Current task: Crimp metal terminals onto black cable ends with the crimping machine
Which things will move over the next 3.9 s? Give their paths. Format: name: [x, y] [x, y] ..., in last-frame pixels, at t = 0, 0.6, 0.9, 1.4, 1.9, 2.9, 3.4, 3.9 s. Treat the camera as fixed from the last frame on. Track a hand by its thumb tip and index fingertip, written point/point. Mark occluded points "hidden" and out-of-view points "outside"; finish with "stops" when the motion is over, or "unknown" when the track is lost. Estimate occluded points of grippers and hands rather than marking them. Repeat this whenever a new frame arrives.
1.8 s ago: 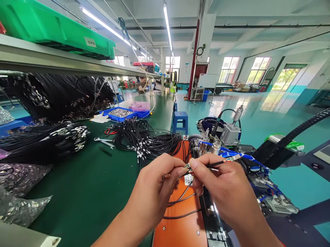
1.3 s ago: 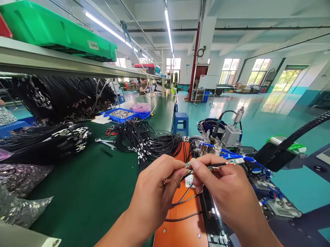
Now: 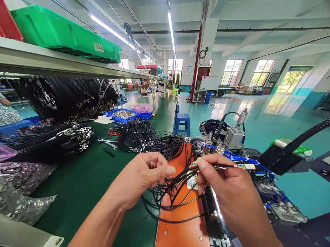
bunch of black cables with metal ends: [179, 178] [183, 182] [183, 184] [184, 185] [183, 185] [182, 186] [180, 179] [181, 180]
left hand: [177, 170]/[165, 175] [187, 170]/[183, 185] [188, 174]/[183, 184] [190, 174]/[187, 176] [188, 167]/[192, 169] [196, 179]/[192, 176] [190, 167]/[193, 171] [191, 168]/[197, 172]
right hand: [198, 160]/[196, 167] [194, 155]/[192, 157] [189, 159]/[187, 162] [191, 158]/[190, 165] [190, 157]/[190, 166] [193, 153]/[191, 165] [193, 156]/[187, 150] [190, 151]/[188, 160]

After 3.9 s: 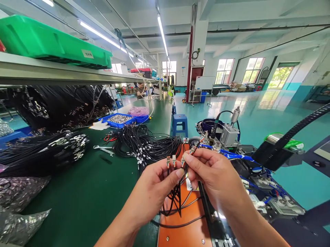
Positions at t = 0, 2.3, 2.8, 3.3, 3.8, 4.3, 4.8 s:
bunch of black cables with metal ends: hidden hidden [178, 154] [227, 237] outside outside outside
left hand: [186, 171]/[193, 174] [194, 148]/[191, 146] [186, 130]/[184, 132] outside/[219, 246] outside outside outside

